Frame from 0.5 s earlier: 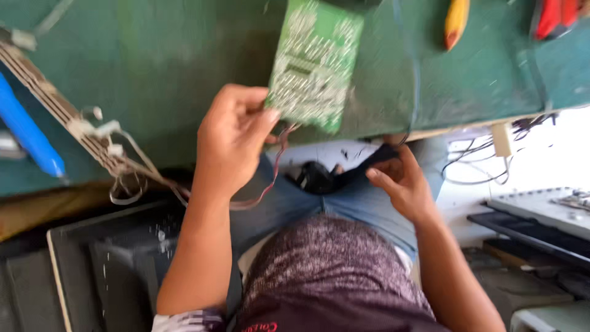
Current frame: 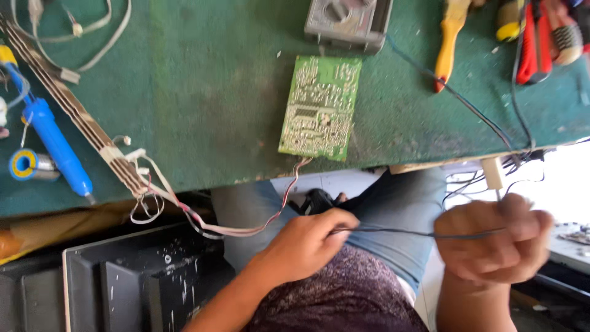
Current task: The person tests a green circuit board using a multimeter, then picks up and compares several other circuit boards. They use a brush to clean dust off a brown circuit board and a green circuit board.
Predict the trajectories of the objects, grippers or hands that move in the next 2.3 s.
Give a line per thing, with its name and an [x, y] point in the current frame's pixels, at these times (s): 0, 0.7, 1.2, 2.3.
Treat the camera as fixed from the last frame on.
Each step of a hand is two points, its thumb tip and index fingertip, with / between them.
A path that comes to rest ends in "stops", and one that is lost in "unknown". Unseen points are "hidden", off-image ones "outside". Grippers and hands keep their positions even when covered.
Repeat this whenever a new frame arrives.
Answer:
grey analog multimeter: [348, 20] [348, 20] outside outside
multimeter test leads with probes: [396, 231] [498, 199] [288, 251] [469, 160]
left hand: [340, 236]/[354, 222] [325, 284]/[334, 282] [285, 248]/[281, 242] [293, 113]/[310, 91]
right hand: [523, 209]/[521, 220] [477, 148]/[492, 132] [394, 45]/[384, 22] [439, 138]/[415, 150]

